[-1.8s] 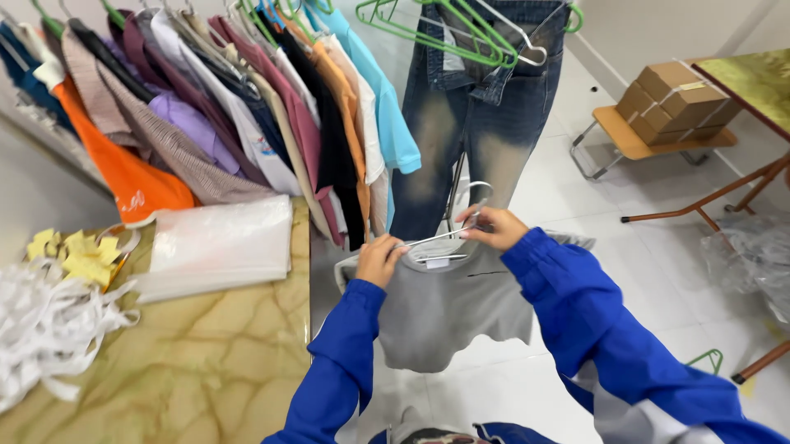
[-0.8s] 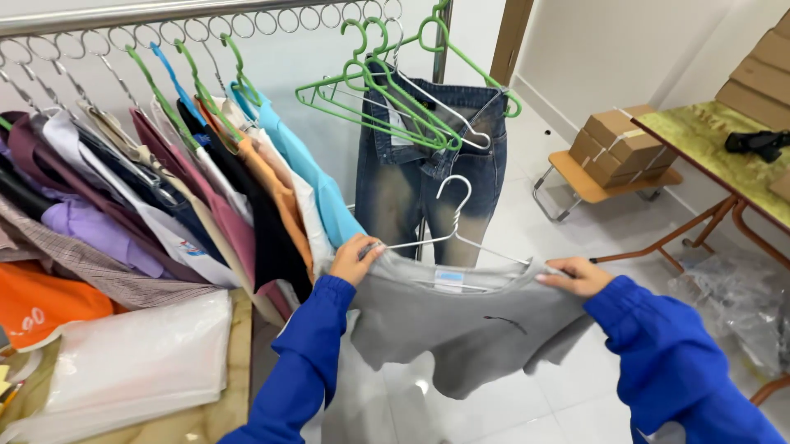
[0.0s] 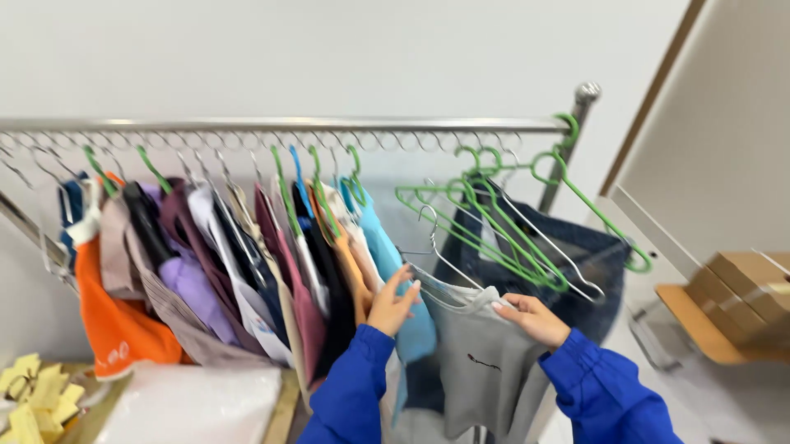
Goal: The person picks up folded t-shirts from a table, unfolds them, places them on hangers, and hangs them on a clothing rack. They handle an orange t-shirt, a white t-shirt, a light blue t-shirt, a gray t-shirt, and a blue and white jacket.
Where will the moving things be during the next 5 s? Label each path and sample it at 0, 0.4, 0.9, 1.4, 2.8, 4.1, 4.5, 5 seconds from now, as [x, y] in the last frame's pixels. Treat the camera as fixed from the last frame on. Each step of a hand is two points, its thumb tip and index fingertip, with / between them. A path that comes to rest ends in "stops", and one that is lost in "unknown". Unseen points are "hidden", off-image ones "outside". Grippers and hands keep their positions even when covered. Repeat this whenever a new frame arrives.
gray t-shirt: [479, 364] [433, 303] [422, 309] outside stops
white wire hanger: [442, 263] [406, 208] [391, 202] [388, 203] hidden hidden hidden hidden
left hand: [419, 284]/[409, 266] [405, 256]/[408, 250] [395, 260]/[398, 257] [376, 265]/[380, 262] outside outside outside outside
right hand: [493, 307]/[491, 312] [439, 261]/[436, 268] [420, 247]/[419, 254] [433, 257]/[443, 240] outside outside outside outside

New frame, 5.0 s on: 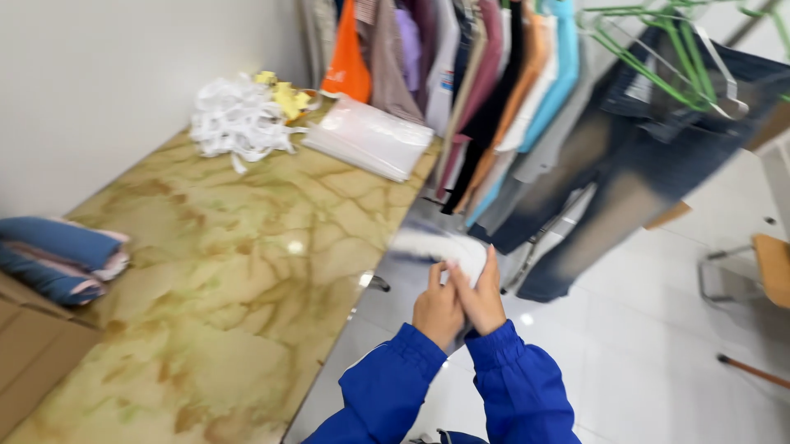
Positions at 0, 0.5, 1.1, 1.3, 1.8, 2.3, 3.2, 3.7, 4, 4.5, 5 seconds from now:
blue and white striped garment: [451, 259] [562, 286] [558, 284] [550, 301] [568, 321] [554, 311] [553, 331] [542, 329] [541, 329] [575, 338] [543, 312]
left hand: [461, 290]/[461, 275] [536, 312]/[511, 270] [494, 289]/[481, 289] [496, 285]/[493, 293] [559, 326]/[510, 295] [487, 296]/[487, 295] [515, 316]/[483, 286] [452, 271]/[448, 277] [459, 281]/[428, 286] [495, 351]/[484, 319] [420, 251]/[414, 255]
right hand: [449, 262]/[493, 247] [534, 275]/[517, 274] [558, 280]/[551, 274] [567, 273]/[554, 268] [535, 305]/[548, 287] [548, 305]/[563, 276] [545, 292]/[546, 263] [594, 313]/[602, 284] [584, 307]/[588, 271] [580, 298]/[601, 255] [630, 327]/[652, 296]

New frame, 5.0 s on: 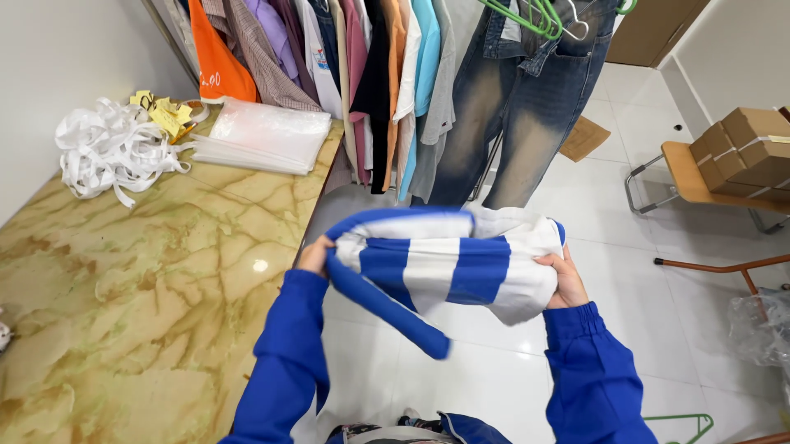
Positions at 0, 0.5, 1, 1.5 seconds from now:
blue and white striped garment: [442, 269] [426, 290] [410, 296] [400, 320]
left hand: [339, 240]/[338, 245] [364, 215]/[363, 232] [406, 223]/[410, 239] [383, 245]/[399, 257]
right hand: [536, 260]/[551, 226] [506, 262]/[525, 240] [429, 266]/[439, 267] [408, 274]/[416, 276]

